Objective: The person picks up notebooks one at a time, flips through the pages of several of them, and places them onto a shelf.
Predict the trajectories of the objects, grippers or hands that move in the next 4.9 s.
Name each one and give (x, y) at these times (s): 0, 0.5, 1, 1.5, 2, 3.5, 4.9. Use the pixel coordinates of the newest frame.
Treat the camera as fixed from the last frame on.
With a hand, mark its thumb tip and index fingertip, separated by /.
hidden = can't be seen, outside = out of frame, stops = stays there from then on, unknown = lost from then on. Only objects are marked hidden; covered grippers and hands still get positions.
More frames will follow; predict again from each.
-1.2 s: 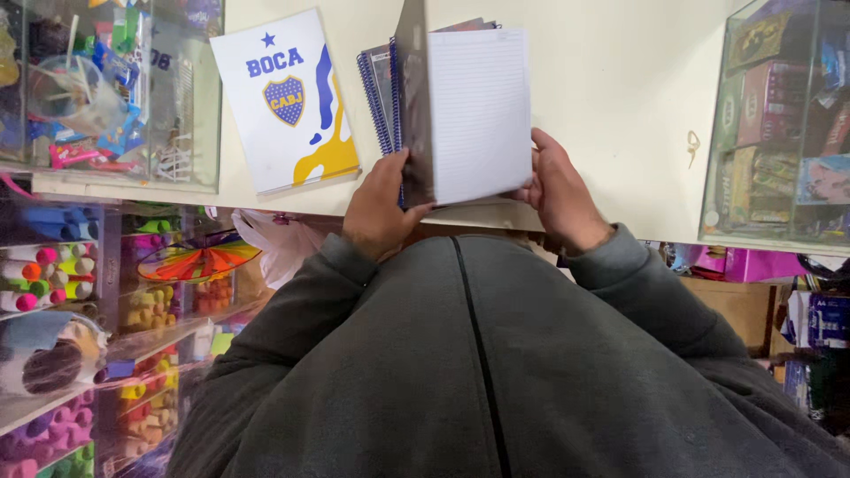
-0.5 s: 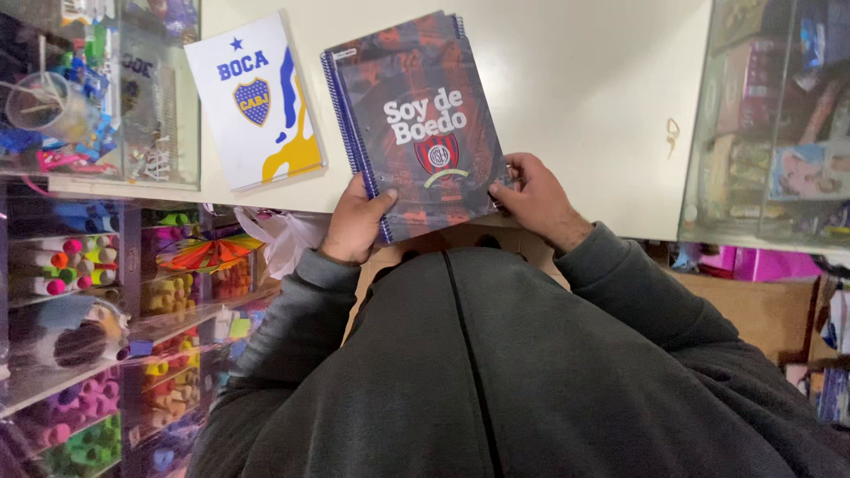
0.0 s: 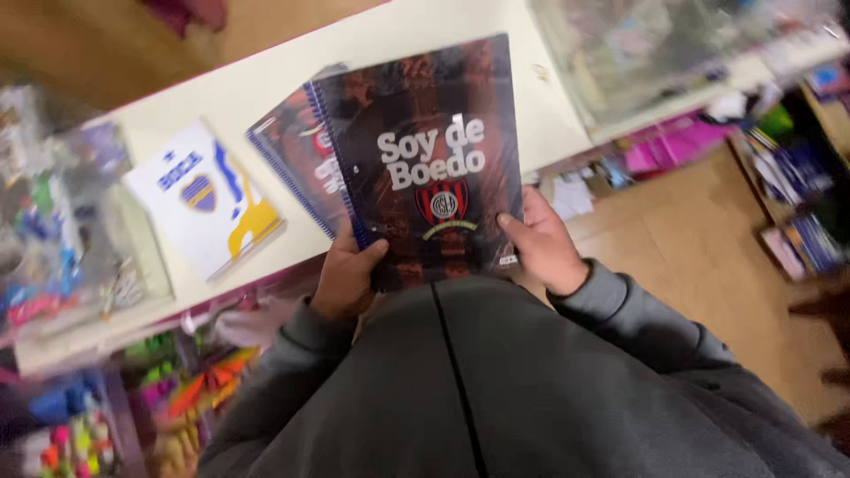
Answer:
dark "Soy de Boedo" spiral notebook: (422, 165) (613, 276) outside outside outside outside outside
left hand: (391, 243)/(382, 215) (541, 314)/(551, 284) (839, 367)/outside outside outside outside outside
right hand: (505, 209)/(497, 192) (639, 348)/(652, 327) outside outside outside outside outside

